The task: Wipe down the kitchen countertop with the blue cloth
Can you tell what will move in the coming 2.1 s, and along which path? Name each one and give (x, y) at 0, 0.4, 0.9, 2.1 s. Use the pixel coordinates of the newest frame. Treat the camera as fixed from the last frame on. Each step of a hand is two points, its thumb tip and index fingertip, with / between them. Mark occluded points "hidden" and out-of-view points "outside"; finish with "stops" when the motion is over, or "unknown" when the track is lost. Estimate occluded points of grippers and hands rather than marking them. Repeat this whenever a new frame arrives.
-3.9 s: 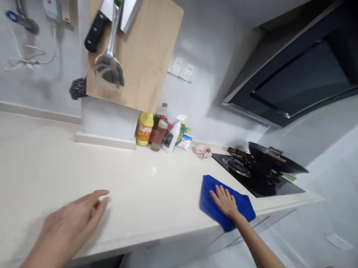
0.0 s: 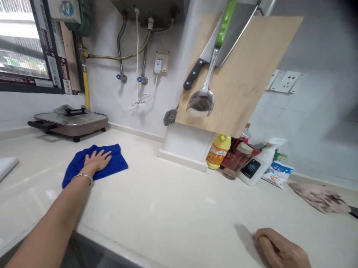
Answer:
blue cloth: (96, 164) (75, 178) (103, 203) (186, 252)
left hand: (111, 156)/(110, 152) (100, 167)/(90, 162) (125, 197)/(123, 181) outside/(218, 265)

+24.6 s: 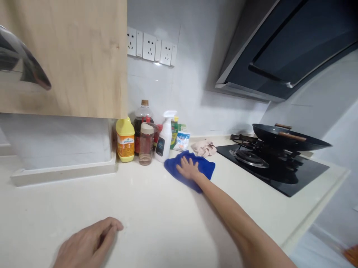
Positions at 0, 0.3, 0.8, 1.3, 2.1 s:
blue cloth: (190, 170) (183, 180) outside (205, 213) (190, 175)
left hand: (114, 228)/(118, 231) (109, 230)/(118, 234) (104, 241)/(116, 237) (111, 235)/(117, 240) (109, 233)/(117, 240)
right hand: (176, 166)/(181, 159) (174, 180)/(173, 169) outside/(172, 241) (198, 213)/(189, 193) (183, 174)/(185, 165)

